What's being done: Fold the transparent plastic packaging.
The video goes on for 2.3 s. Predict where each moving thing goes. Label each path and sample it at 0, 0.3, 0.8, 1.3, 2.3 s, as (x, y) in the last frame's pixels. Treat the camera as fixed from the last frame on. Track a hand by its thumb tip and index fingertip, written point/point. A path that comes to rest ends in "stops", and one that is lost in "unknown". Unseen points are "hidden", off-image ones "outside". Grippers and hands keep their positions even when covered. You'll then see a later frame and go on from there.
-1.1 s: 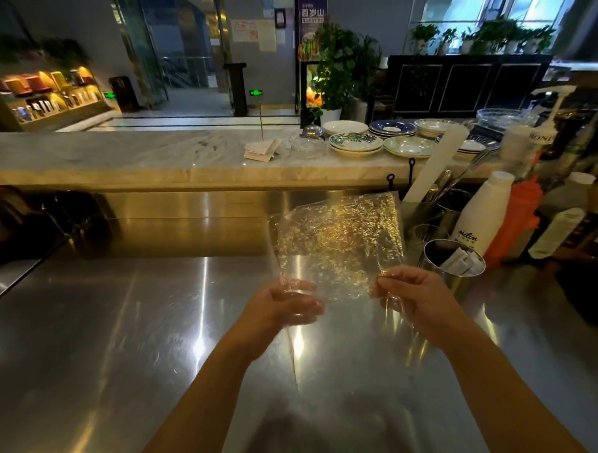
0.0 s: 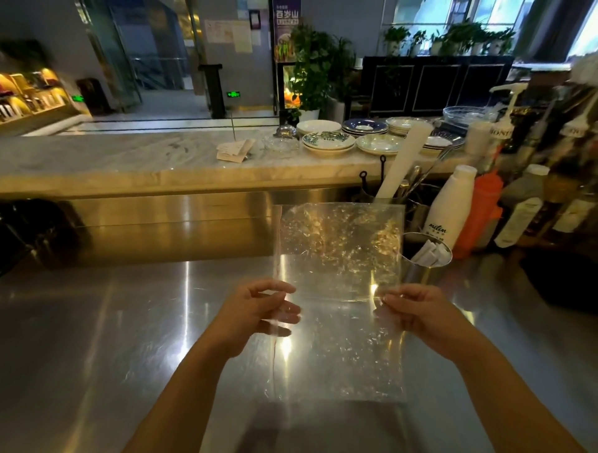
transparent plastic packaging: (338, 301) (345, 346) (359, 368) (329, 330) (294, 318)
left hand: (281, 293)/(295, 291) (270, 316)/(282, 323) (338, 353)/(336, 299) (315, 326)/(318, 321) (278, 332)/(275, 324)
right hand: (386, 300)/(377, 294) (397, 318)/(390, 320) (361, 310)/(336, 266) (356, 306)/(351, 266) (310, 320)/(310, 314)

